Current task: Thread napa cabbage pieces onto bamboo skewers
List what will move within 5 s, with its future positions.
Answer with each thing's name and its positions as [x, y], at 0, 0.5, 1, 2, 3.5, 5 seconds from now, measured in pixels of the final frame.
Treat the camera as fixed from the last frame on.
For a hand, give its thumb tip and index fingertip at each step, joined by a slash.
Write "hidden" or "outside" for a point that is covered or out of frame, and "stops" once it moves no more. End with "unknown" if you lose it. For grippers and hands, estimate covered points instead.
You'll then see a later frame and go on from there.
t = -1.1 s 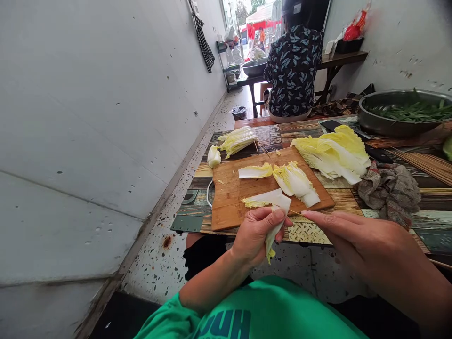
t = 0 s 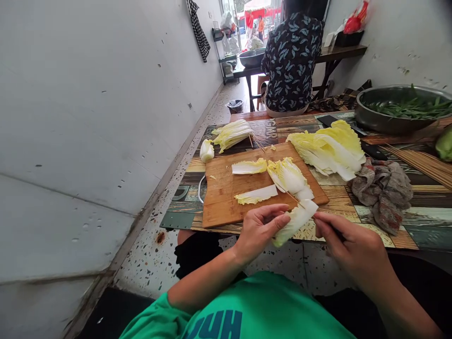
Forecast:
bamboo skewer: [304, 206] [289, 209] [309, 210] [306, 214] [305, 223] [307, 224]
pale napa cabbage piece: [295, 222] [292, 215] [265, 225] [269, 219] [273, 225] [273, 225]
left hand: [295, 217]/[294, 211] [300, 223]/[295, 214] [269, 195]/[270, 201] [273, 198]/[275, 198] [279, 205]/[275, 211] [280, 205]/[276, 209]
right hand: [316, 222]/[306, 219] [306, 222]/[299, 227] [342, 238]/[322, 218] [345, 246]/[320, 220] [349, 251]/[317, 227] [351, 256]/[322, 229]

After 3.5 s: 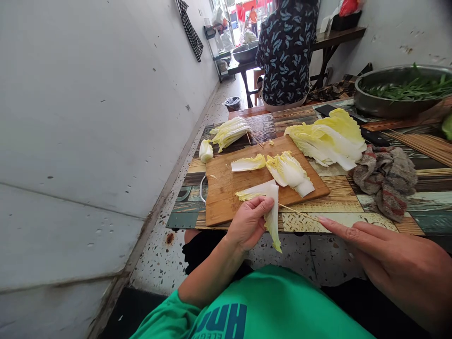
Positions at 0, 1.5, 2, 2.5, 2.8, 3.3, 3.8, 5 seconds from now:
bamboo skewer: [305, 216] [308, 217] [308, 217] [307, 213] [306, 211] [305, 217] [316, 209] [303, 213]
pale napa cabbage piece: [273, 219] [272, 219] [273, 218] [275, 217] [273, 215] [280, 214] [261, 207] [269, 229]
left hand: [277, 199]/[274, 206] [278, 199]/[276, 204] [278, 200]/[276, 205] [281, 203]/[275, 208] [282, 202]/[283, 204] [288, 208]/[289, 215] [270, 196]/[271, 199] [271, 199]/[272, 207]

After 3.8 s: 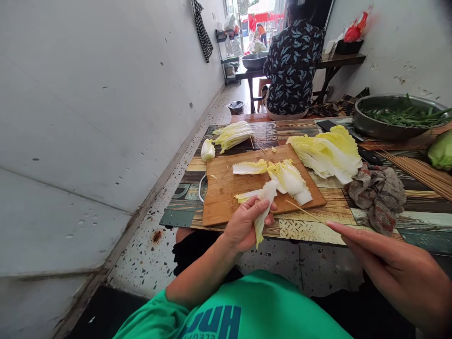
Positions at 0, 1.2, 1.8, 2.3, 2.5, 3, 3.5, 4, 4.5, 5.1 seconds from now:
bamboo skewer: [315, 218] [302, 220] [303, 222] [307, 224] [308, 224] [301, 222] [311, 208] [314, 202] [304, 214] [309, 216]
pale napa cabbage piece: [263, 212] [268, 234] [266, 231] [268, 227] [269, 226] [281, 233] [305, 220] [302, 210] [301, 230] [308, 235]
narrow napa cabbage strip: [251, 196] [251, 196] [251, 196] [251, 196] [251, 196] [251, 196] [256, 193] [268, 191] [263, 220] [267, 214]
left hand: [274, 201]/[273, 204] [273, 204]/[273, 212] [273, 206]/[274, 211] [279, 208]/[280, 214] [282, 210]/[282, 216] [293, 218]/[295, 227] [279, 210]/[283, 197] [268, 194]/[269, 195] [268, 197]/[269, 202] [273, 198]/[275, 205]
right hand: [347, 242]/[324, 224] [339, 250]/[312, 225] [340, 254]/[315, 225] [348, 256]/[318, 228] [350, 255]/[319, 228] [328, 239]/[305, 227] [325, 225]/[317, 218] [332, 221]/[322, 215] [333, 235]/[320, 226] [342, 238]/[327, 229]

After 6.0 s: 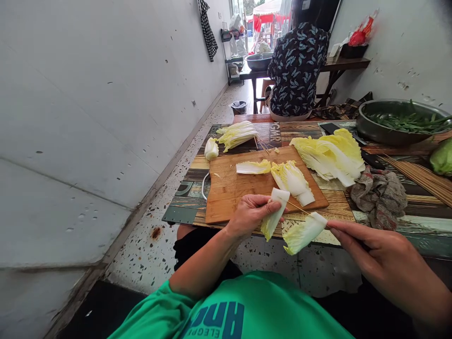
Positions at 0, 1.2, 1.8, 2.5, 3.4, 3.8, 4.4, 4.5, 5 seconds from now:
bamboo skewer: [307, 214] [303, 228] [309, 233] [308, 221] [327, 208] [383, 190] [375, 214] [366, 213] [338, 224]
pale napa cabbage piece: [304, 234] [315, 283] [319, 286] [301, 224] [305, 207] [366, 196] [348, 205] [343, 202] [308, 194]
narrow napa cabbage strip: [275, 213] [275, 231] [282, 235] [268, 215] [303, 198] [365, 185] [349, 195] [341, 194] [313, 176]
yellow-tipped napa cabbage piece: [254, 168] [254, 168] [254, 168] [254, 168] [254, 167] [256, 169] [242, 168] stops
broad napa cabbage piece: [282, 177] [282, 177] [282, 177] [282, 177] [282, 177] [282, 177] [277, 177] [268, 169] [252, 190]
left hand: [284, 204]/[286, 208] [283, 221]/[289, 223] [292, 225]/[298, 231] [274, 208]/[276, 209] [242, 182]/[248, 170] [245, 175]/[245, 178] [284, 183]/[286, 181] [274, 173]/[276, 169] [263, 199]/[263, 200]
right hand: [337, 229]/[321, 226] [319, 239]/[292, 222] [320, 237]/[297, 235] [339, 242]/[321, 232] [333, 219]/[322, 218] [391, 221]/[380, 212] [378, 231]/[365, 220] [370, 231]/[357, 219] [328, 199]/[317, 196]

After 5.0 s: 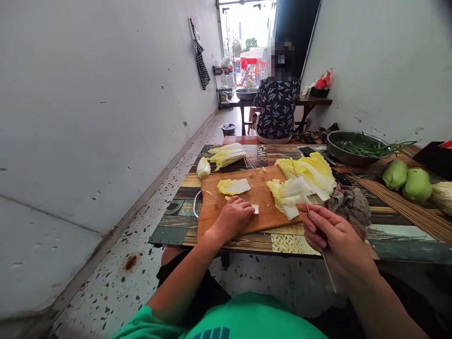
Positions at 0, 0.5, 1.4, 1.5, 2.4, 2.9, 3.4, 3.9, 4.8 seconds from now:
bamboo skewer: [316, 231] [280, 223] [299, 221] [301, 223] [285, 224] [286, 224] [287, 227] [288, 230] [311, 241]
pale napa cabbage piece: [291, 206] [264, 231] [284, 231] [286, 230] [298, 244] [301, 243] [305, 244] [307, 247] [304, 242]
narrow napa cabbage strip: [293, 191] [261, 217] [280, 226] [282, 225] [283, 252] [285, 250] [287, 254] [289, 261] [285, 261]
broad napa cabbage piece: [244, 205] [234, 201] [245, 206] [247, 206] [253, 221] [254, 222] [254, 223] [256, 226] [268, 233]
left hand: [253, 213]/[253, 215] [277, 228]/[273, 200] [246, 213]/[252, 213] [252, 212]/[254, 214] [257, 215]/[254, 211] [256, 212]/[258, 214] [255, 212]/[258, 216] [258, 216]/[262, 218] [273, 224]/[274, 230]
right hand: [306, 209]/[298, 208] [286, 229]/[278, 236] [303, 226]/[298, 228] [306, 229]/[300, 227] [324, 248]/[309, 242] [324, 252]/[310, 244] [328, 255]/[312, 248] [327, 256]/[312, 249] [317, 247]/[305, 247]

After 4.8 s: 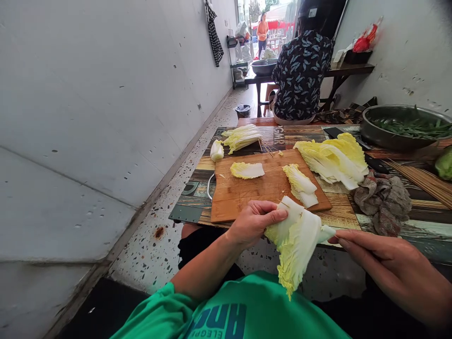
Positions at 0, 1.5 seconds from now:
bamboo skewer: [332, 234] [343, 211]
pale napa cabbage piece: [323, 234] [324, 213]
narrow napa cabbage strip: [299, 251] [311, 202]
broad napa cabbage piece: [284, 223] [300, 188]
left hand: [289, 213]/[289, 219] [247, 182]/[258, 172]
right hand: [340, 242]/[324, 239] [349, 224]/[339, 220]

